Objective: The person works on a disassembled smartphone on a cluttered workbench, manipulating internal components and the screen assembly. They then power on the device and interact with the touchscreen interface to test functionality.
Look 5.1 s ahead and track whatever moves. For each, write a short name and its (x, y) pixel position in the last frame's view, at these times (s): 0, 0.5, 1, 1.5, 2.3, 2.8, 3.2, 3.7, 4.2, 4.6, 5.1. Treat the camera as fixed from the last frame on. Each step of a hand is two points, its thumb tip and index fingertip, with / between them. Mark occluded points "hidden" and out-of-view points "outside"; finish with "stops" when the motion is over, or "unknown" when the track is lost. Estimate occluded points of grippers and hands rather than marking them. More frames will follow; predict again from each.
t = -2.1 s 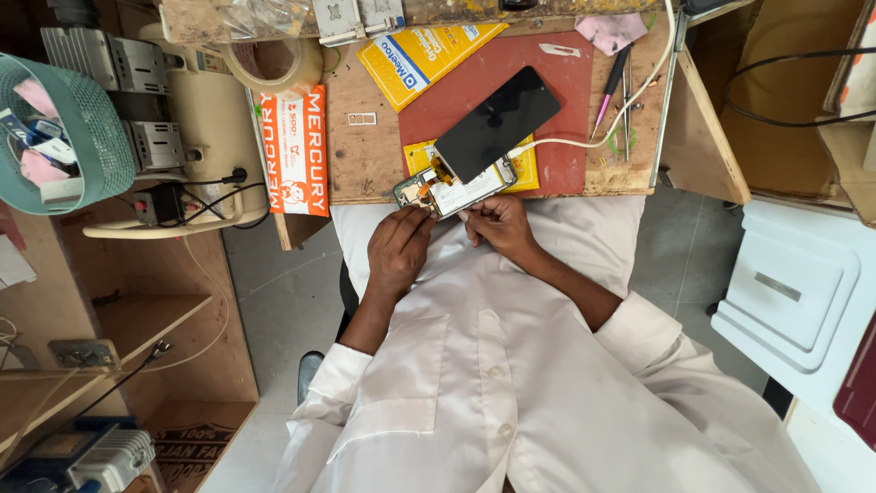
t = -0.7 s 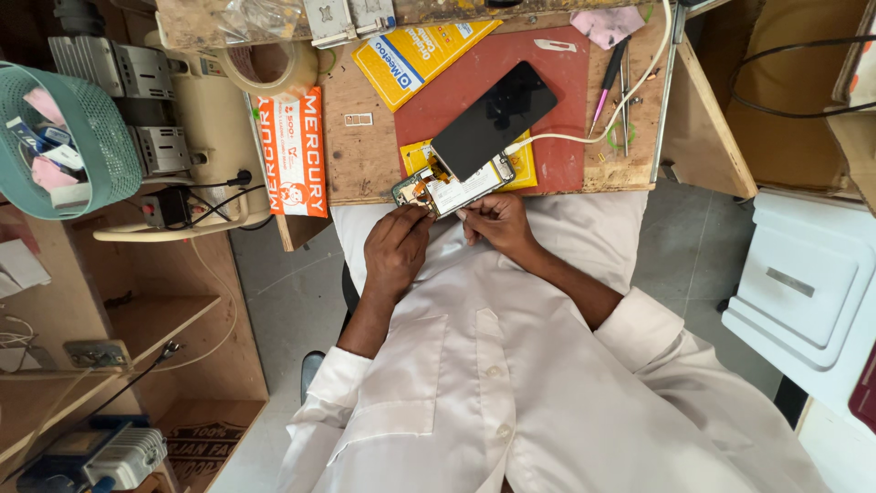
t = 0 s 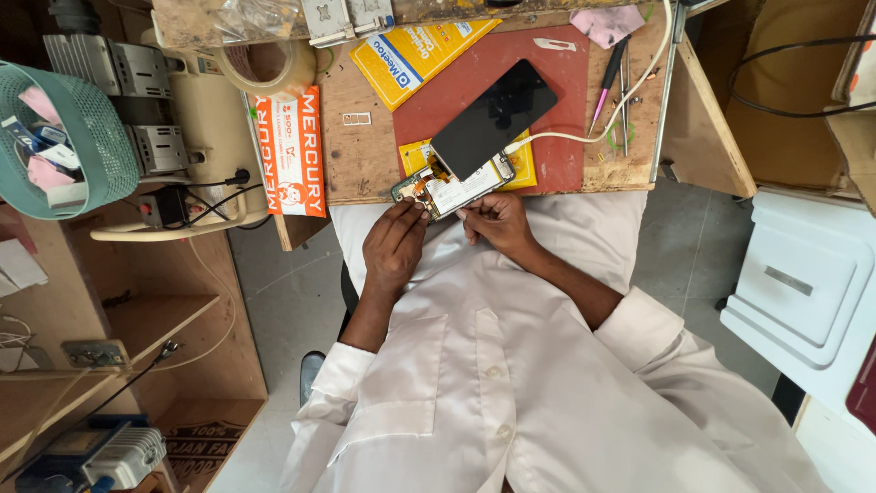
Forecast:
black phone display panel: (494, 118) (494, 118) (494, 118) (494, 118) (494, 118) (494, 118) (490, 124) (493, 133) (502, 138) (502, 143) (499, 146)
opened smartphone chassis: (453, 185) (454, 185) (455, 186) (454, 187) (454, 186) (455, 185) (452, 187) (407, 169) stops
yellow Meetoo packet: (418, 53) (418, 53) (418, 53) (418, 53) (418, 53) (418, 53) (418, 53) (418, 53) (418, 53) (427, 45) (456, 55)
left hand: (424, 215)/(425, 212) (425, 215)/(425, 214) (427, 214)/(426, 218) (426, 215)/(426, 215) (427, 214)/(427, 215) (426, 222)/(421, 202) (432, 217)/(402, 171) (394, 199)/(354, 157) (379, 201)/(351, 149) (411, 114)/(379, 51) (419, 103)/(415, 32)
right hand: (462, 213)/(462, 218) (463, 213)/(464, 217) (463, 213)/(462, 217) (463, 213)/(462, 218) (463, 214)/(462, 220) (490, 209)/(490, 197) (512, 160)/(472, 95) (507, 168)/(474, 93) (505, 175)/(484, 104) (504, 181)/(484, 110) (501, 185)/(483, 116)

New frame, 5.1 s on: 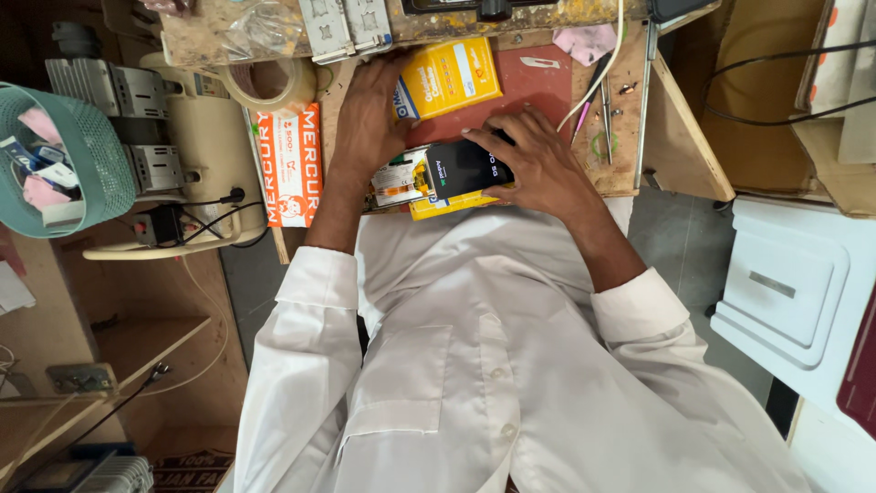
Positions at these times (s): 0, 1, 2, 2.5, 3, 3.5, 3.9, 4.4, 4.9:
black phone display panel: (485, 162) (485, 161) (474, 167) (478, 165) (485, 160) (489, 156) (495, 123) (489, 145) (489, 153)
opened smartphone chassis: (400, 179) (400, 179) (400, 179) (400, 179) (395, 179) (398, 168) (398, 126) (396, 148) (390, 156)
yellow Meetoo packet: (442, 78) (439, 82) (460, 149) (471, 168) (467, 168) (473, 164) (478, 127) (474, 149) (474, 157)
left hand: (409, 122)/(403, 57) (406, 133)/(400, 55) (403, 144)/(435, 113) (453, 136)/(464, 122) (386, 211)/(355, 145) (367, 207)/(356, 144) (367, 163)/(358, 103) (369, 186)/(357, 126) (361, 201)/(343, 138)
right hand: (488, 199)/(469, 133) (496, 195)/(478, 133) (484, 198)/(468, 140) (491, 200)/(465, 131) (497, 196)/(483, 123) (501, 194)/(492, 120) (502, 167)/(500, 83) (499, 185)/(489, 110) (508, 199)/(515, 118)

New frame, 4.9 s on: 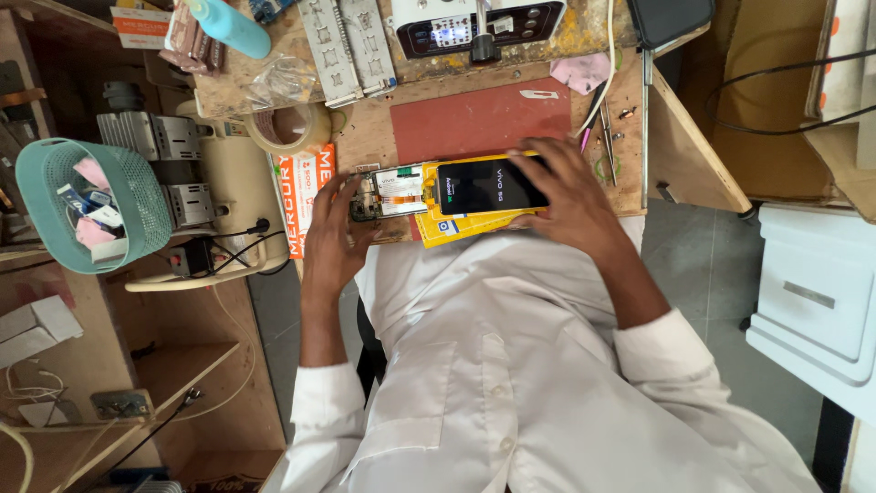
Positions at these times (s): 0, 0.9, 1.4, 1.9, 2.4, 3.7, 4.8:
smartphone in dark case: (672, 18) (672, 18) (672, 18) (672, 18) (672, 18) outside outside
left hand: (374, 235)/(355, 179) (391, 362)/(399, 354) (392, 362)/(402, 351) (396, 364)/(401, 352) (396, 360)/(403, 348) (421, 249)/(415, 217) (405, 241)/(398, 235)
right hand: (514, 227)/(515, 152) (586, 327)/(597, 336) (585, 322)/(592, 324) (587, 319)/(593, 322) (588, 321)/(594, 323) (635, 26)/outside (618, 43)/outside

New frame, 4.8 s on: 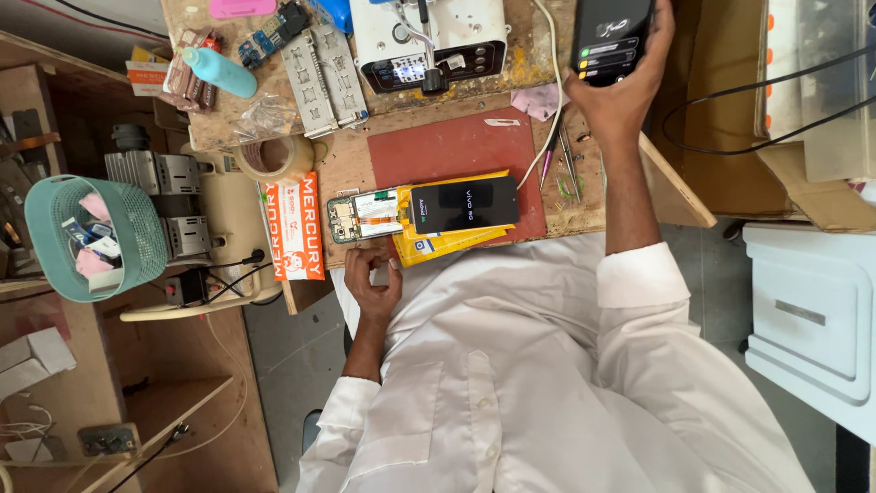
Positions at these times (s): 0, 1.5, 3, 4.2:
smartphone in dark case: (610, 34) outside outside outside
left hand: (390, 259)/(383, 254) (392, 256)/(388, 271) (394, 255)/(383, 276) (393, 255)/(389, 270)
right hand: (573, 77)/(656, 5) outside outside outside

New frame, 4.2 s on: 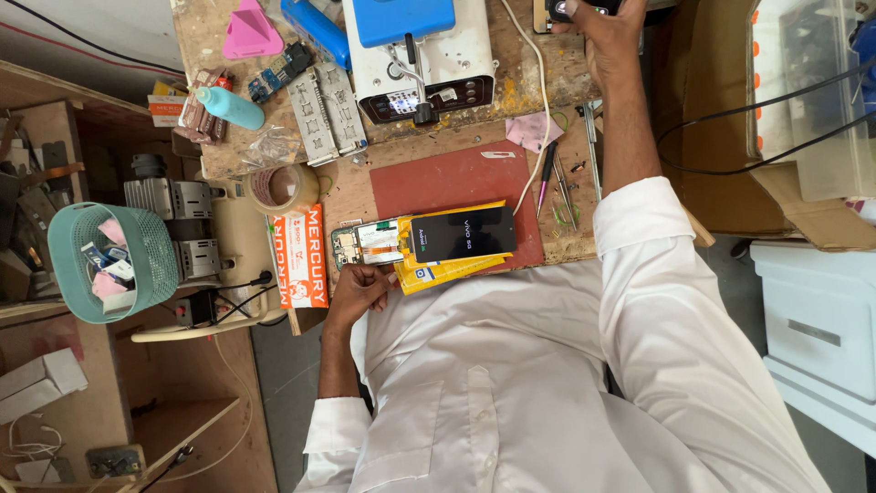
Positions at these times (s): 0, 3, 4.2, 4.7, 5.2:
right hand: (574, 7)/outside outside unknown

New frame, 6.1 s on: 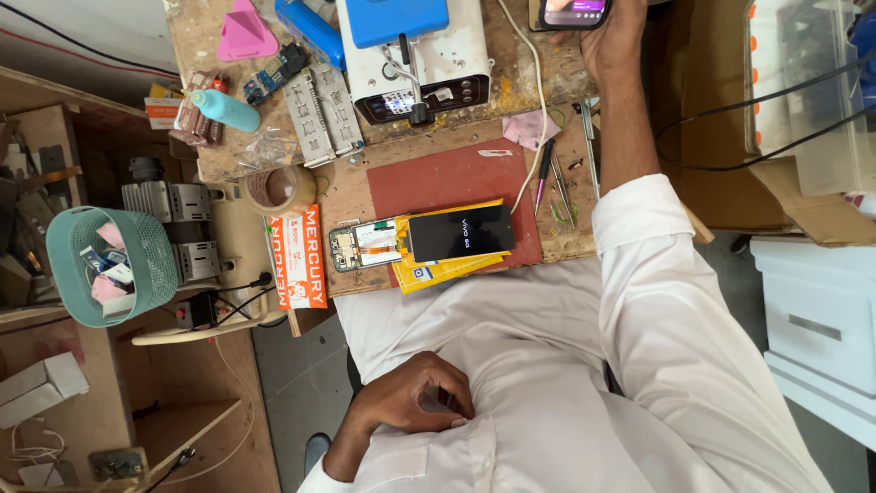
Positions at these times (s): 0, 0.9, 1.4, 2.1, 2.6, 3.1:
left hand: (460, 427)/(465, 418) (469, 450)/(545, 391) (527, 422)/(571, 417) (548, 405)/(553, 399) (529, 433)/(530, 422) (509, 454)/(510, 437)

